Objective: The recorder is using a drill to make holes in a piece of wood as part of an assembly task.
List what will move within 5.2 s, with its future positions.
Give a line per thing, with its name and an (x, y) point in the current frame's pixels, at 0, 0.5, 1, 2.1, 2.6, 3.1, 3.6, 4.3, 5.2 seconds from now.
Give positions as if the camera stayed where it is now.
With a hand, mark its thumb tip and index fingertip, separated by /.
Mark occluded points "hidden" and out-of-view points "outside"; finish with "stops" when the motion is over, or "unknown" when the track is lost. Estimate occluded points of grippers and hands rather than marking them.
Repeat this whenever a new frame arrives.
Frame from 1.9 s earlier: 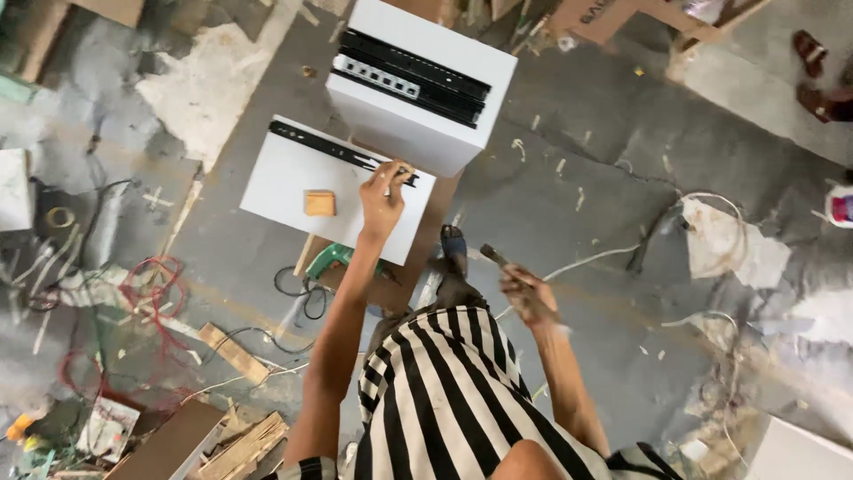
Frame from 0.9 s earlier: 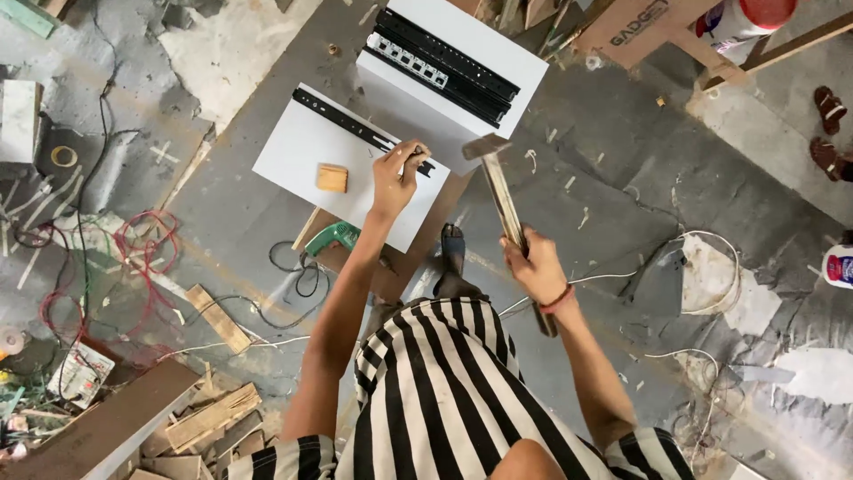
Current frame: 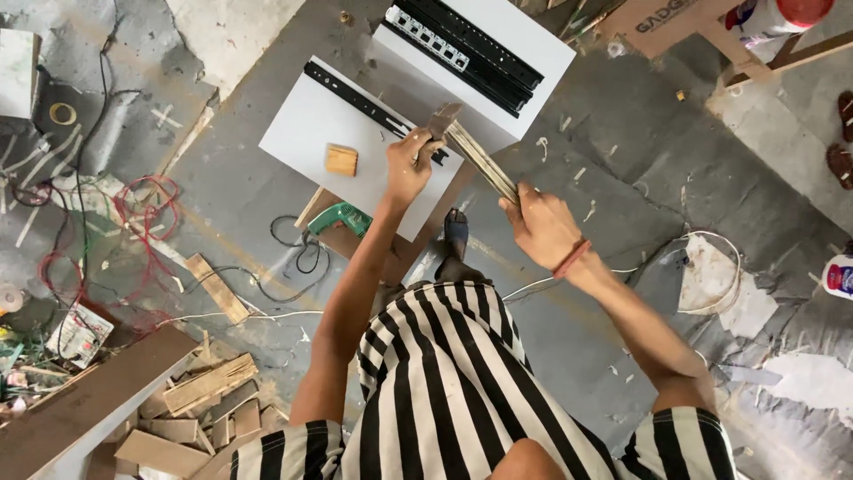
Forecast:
wooden-handled hammer: (485, 163) (492, 162) (493, 159) (478, 175) (487, 164) (488, 166) (476, 172) (524, 214) (445, 170)
small screwdriver: (418, 153) (421, 154) (419, 154) (415, 158) (417, 155) (417, 156) (416, 156) (410, 152) (440, 175)
left hand: (431, 141)/(436, 134) (428, 146)/(438, 133) (428, 144)/(437, 135) (426, 148)/(436, 137) (428, 146)/(434, 137) (431, 144)/(434, 139) (428, 144)/(433, 139) (425, 139)/(433, 133) (440, 166)/(446, 151)
right hand: (505, 202)/(524, 203) (512, 207)/(529, 210) (510, 205)/(523, 211) (501, 210)/(517, 215) (506, 213)/(520, 217) (507, 206)/(520, 212) (503, 209)/(515, 215) (526, 245)/(537, 253) (456, 183)/(460, 181)

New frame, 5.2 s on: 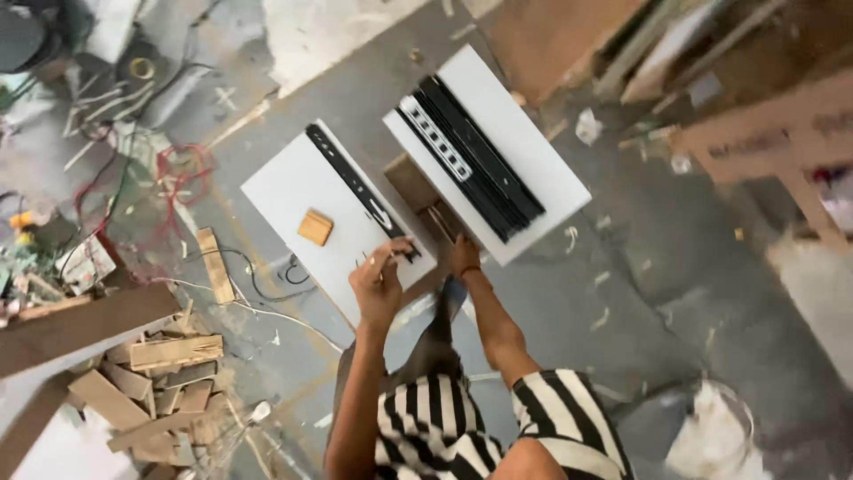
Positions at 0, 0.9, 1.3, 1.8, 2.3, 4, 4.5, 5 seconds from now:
wooden-handled hammer: (444, 227) (457, 250) (464, 262) stops
small screwdriver: (384, 267) (380, 246) (401, 211) (408, 207) (397, 225) hidden hidden hidden
left hand: (389, 256)/(398, 244) (397, 240)/(404, 224) (408, 219)/(413, 215) (402, 211)/(409, 209) (399, 223)/(402, 220) (318, 239)/(321, 220) unknown
right hand: (446, 247)/(453, 245) (386, 238)/(389, 223) (411, 231)/(415, 227) (418, 217)/(422, 205) (399, 228)/(411, 221) unknown

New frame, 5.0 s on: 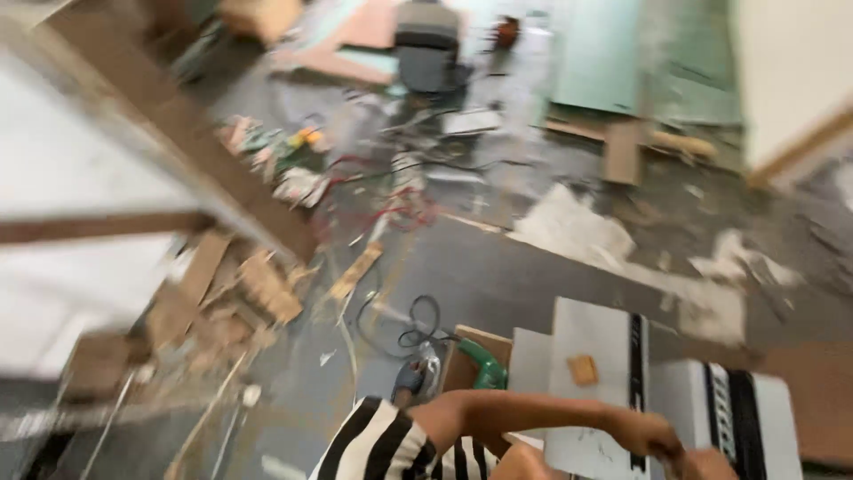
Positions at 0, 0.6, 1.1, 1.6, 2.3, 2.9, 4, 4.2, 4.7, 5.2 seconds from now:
small screwdriver: hidden (653, 458) (646, 461) (649, 464) (651, 471) hidden (677, 463) (683, 463) (668, 463) (676, 474)
left hand: (668, 475)/(682, 477) (647, 468)/(662, 469) (645, 467)/(651, 468) (647, 463)/(661, 465) (648, 478)/outside outside (667, 464)/(671, 462) (674, 469)/(680, 470) (671, 467)/(688, 473) (666, 469)/(671, 470)

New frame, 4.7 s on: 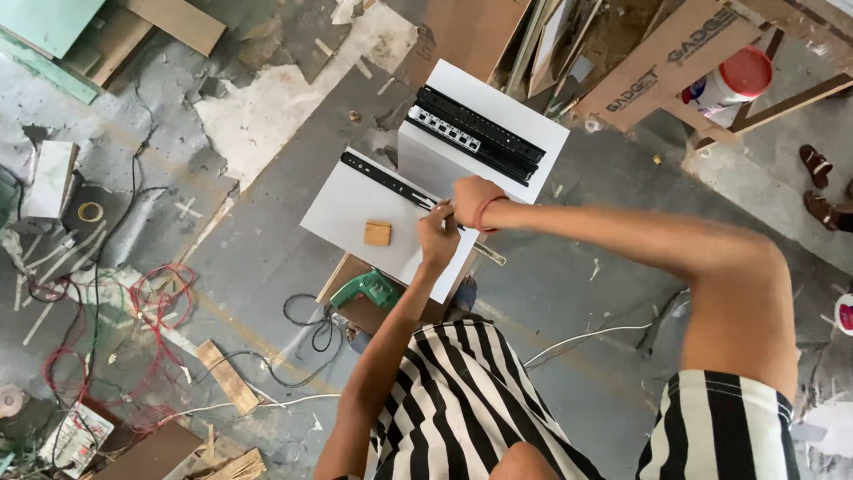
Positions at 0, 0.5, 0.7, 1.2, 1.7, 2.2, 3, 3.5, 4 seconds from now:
small screwdriver: (449, 217) (459, 213) (454, 216) (460, 210) (467, 204) (473, 198) (451, 192) (451, 193) (459, 183)
left hand: (453, 215)/(459, 206) (456, 214)/(458, 210) (465, 212)/(460, 210) (497, 199)/(494, 179) (449, 189)/(442, 180) (477, 202)/(477, 197) (465, 193)/(460, 185) (465, 196)/(461, 185) (472, 187)/(457, 183)
right hand: (453, 211)/(469, 204) (481, 219)/(483, 214) (473, 211)/(471, 206) (468, 182)/(459, 184) (465, 181)/(446, 175) (493, 202)/(477, 189) (466, 196)/(461, 193) (474, 195)/(464, 191) (468, 185)/(473, 180)

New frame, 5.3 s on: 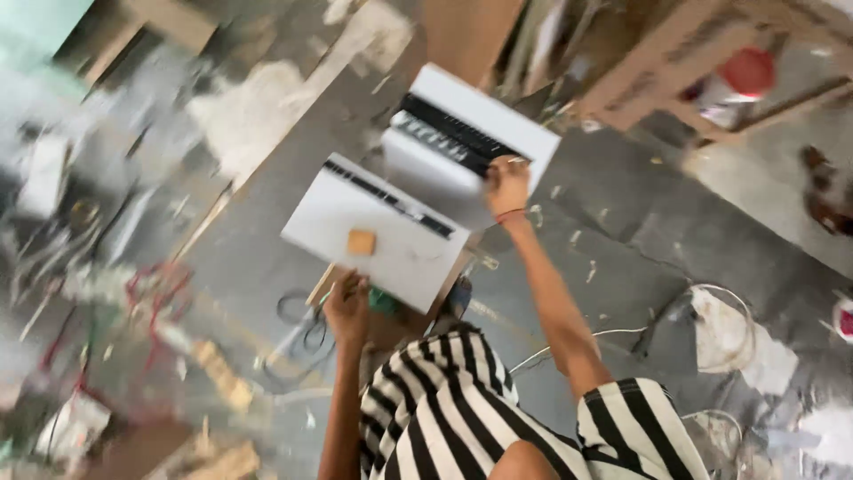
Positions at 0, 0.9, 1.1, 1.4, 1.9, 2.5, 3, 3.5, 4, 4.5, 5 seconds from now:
left hand: (364, 280)/(356, 269) (369, 287)/(365, 274) (370, 293)/(366, 278) (370, 292)/(365, 278) (369, 290)/(364, 276) (336, 240)/(346, 232) (315, 214)/(329, 203) (320, 243)/(334, 230) (317, 283)/(344, 262) (321, 297)/(346, 278) (332, 300)/(355, 283)
right hand: (492, 179)/(496, 168) (440, 255)/(439, 251) (439, 231)/(438, 227) (437, 231)/(431, 226) (445, 230)/(434, 228) (437, 228)/(429, 228) (441, 230)/(433, 226) (441, 235)/(429, 231) (441, 234)/(436, 230) (449, 238)/(438, 230) (447, 239)/(440, 230)

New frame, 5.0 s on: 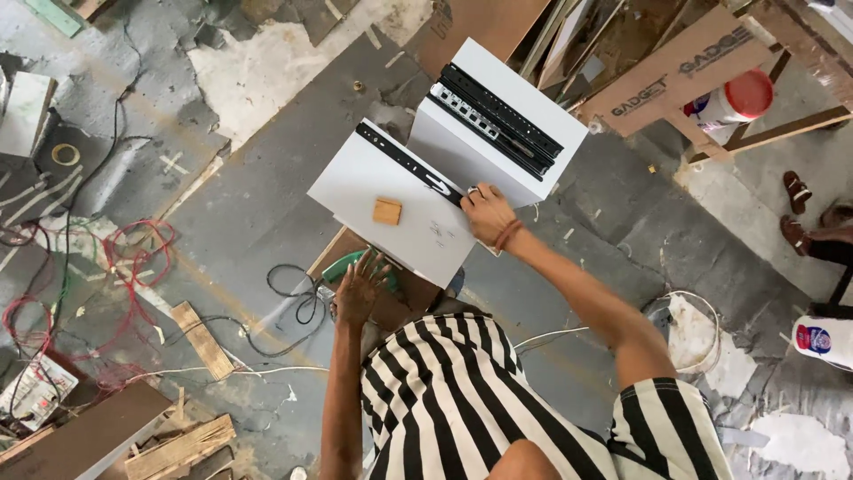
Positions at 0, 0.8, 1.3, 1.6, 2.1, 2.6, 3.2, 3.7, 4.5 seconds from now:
left hand: (349, 265)/(372, 250) (354, 268)/(374, 258) (363, 269)/(380, 261) (362, 270)/(380, 262) (366, 271)/(381, 264) (367, 270)/(382, 263) (368, 271)/(380, 263) (374, 272)/(378, 272) (351, 295)/(353, 278)
right hand: (473, 213)/(467, 204) (473, 205)/(470, 194) (468, 205)/(466, 202) (469, 205)/(468, 197) (469, 207)/(466, 201) (466, 208)/(469, 204) (465, 203)/(472, 205) (483, 217)/(495, 228) (367, 365)/(378, 374)

